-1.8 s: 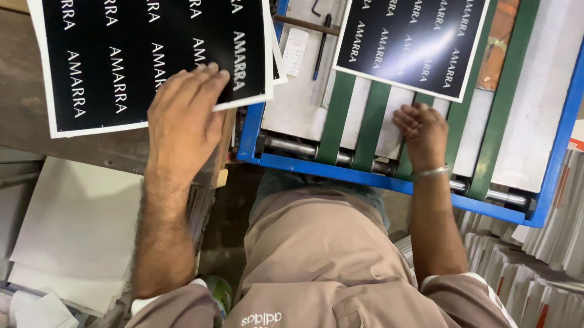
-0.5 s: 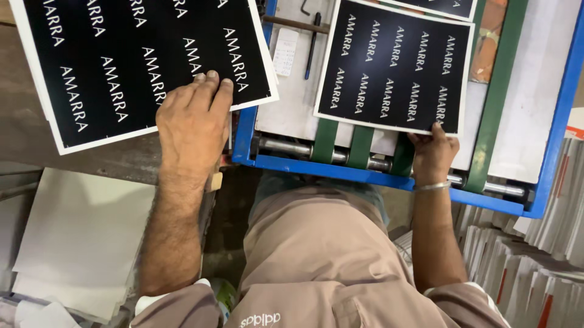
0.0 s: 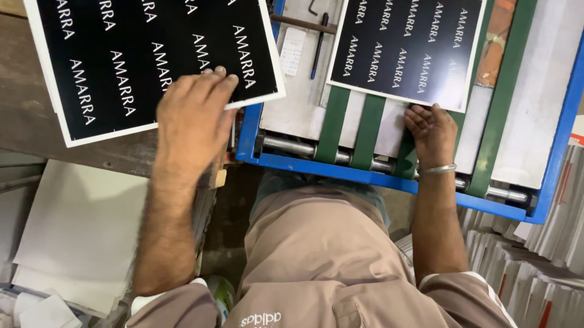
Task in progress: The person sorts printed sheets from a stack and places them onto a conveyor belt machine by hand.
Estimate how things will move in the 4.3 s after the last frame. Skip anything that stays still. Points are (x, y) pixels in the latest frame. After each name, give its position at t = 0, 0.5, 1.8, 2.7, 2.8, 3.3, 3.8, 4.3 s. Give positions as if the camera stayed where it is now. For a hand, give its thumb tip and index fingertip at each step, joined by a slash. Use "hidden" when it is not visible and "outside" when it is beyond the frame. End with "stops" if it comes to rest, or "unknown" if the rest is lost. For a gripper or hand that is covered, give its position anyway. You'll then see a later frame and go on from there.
black AMARRA printed sheet: (407, 42) (435, 20) (435, 20) hidden hidden hidden hidden hidden
black AMARRA printed sheet: (157, 47) (270, 61) (404, 56) (446, 34) (446, 34) (446, 34) (446, 34) hidden
black AMARRA printed sheet: hidden (106, 57) (153, 49) (283, 60) (333, 60) (396, 91) (402, 62) (413, 22)
black AMARRA printed sheet: hidden hidden hidden (122, 56) (122, 56) (155, 47) (156, 47) (182, 44)
left hand: (230, 105)/(231, 76) (334, 138)/(339, 107) (236, 93)/(240, 73) (327, 140)/(321, 103) (301, 124)/(288, 87) (230, 89)/(234, 70) (235, 100)/(237, 72) (262, 102)/(263, 68)
right hand: (438, 106)/(426, 105) (359, 126)/(353, 108) (437, 108)/(435, 102) (385, 110)/(381, 117) (415, 112)/(413, 110) (435, 150)/(435, 148) (434, 116)/(431, 113) (386, 123)/(376, 114)

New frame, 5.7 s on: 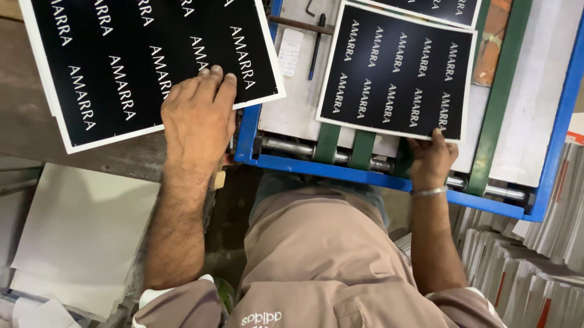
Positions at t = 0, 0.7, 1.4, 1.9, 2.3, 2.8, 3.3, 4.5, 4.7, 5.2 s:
black AMARRA printed sheet: (398, 71) (408, 23) (408, 23) (408, 23) (408, 23) hidden hidden hidden hidden hidden
black AMARRA printed sheet: (153, 51) (148, 47) (258, 60) (399, 81) (396, 59) (404, 32) (404, 32) (404, 32) hidden hidden
black AMARRA printed sheet: hidden hidden (97, 60) (97, 60) (154, 50) (152, 50) (275, 54) (401, 51) (404, 38) (406, 23)
black AMARRA printed sheet: hidden hidden hidden hidden hidden hidden (106, 58) (155, 49) stops
left hand: (229, 99)/(230, 74) (230, 112)/(220, 72) (325, 142)/(327, 113) (221, 97)/(222, 70) (221, 110)/(225, 78) (221, 112)/(221, 78) (330, 139)/(334, 103) (235, 97)/(235, 80) (236, 103)/(233, 79) (227, 99)/(228, 71)
right hand: (437, 129)/(437, 125) (412, 122)/(403, 119) (358, 118)/(348, 114) (439, 138)/(439, 141) (434, 118)/(433, 113) (424, 102)/(413, 101) (350, 128)/(346, 112) (433, 99)/(434, 91) (438, 85)/(433, 80) (396, 106)/(384, 103)

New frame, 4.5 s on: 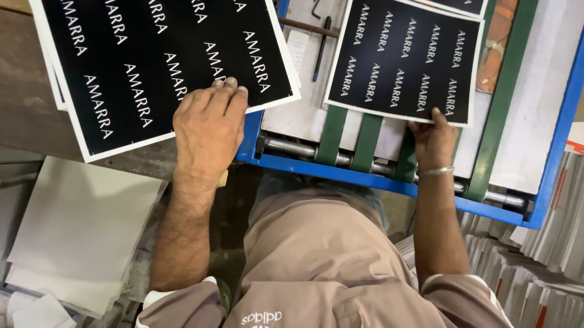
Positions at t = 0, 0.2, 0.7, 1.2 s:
black AMARRA printed sheet: (405, 60) (409, 47) (412, 35) (412, 35)
black AMARRA printed sheet: (166, 55) (164, 54) (167, 54) (335, 64)
left hand: (243, 104)/(243, 87) (244, 109)/(242, 86) (236, 106)/(238, 78) (296, 133)/(285, 97)
right hand: (436, 109)/(437, 100) (440, 95)/(436, 90) (400, 115)/(388, 111) (408, 116)/(404, 117)

